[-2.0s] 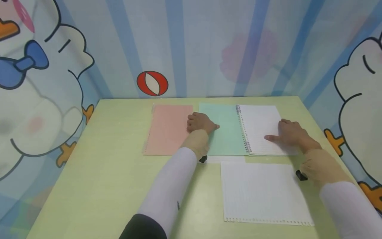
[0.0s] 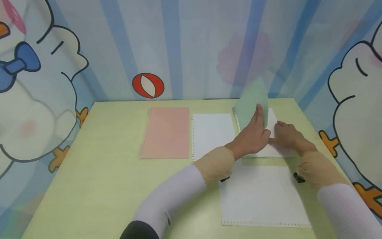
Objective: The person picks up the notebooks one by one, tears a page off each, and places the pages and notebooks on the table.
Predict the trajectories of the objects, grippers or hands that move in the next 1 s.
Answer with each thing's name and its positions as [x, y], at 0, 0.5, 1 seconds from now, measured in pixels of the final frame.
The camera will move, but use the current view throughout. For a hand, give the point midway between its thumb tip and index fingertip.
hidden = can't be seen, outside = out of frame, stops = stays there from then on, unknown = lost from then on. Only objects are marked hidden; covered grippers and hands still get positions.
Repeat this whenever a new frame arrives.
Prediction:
mint green spiral notebook: [253, 119] [264, 123] [264, 127]
left hand: [257, 116] [263, 133] [259, 138]

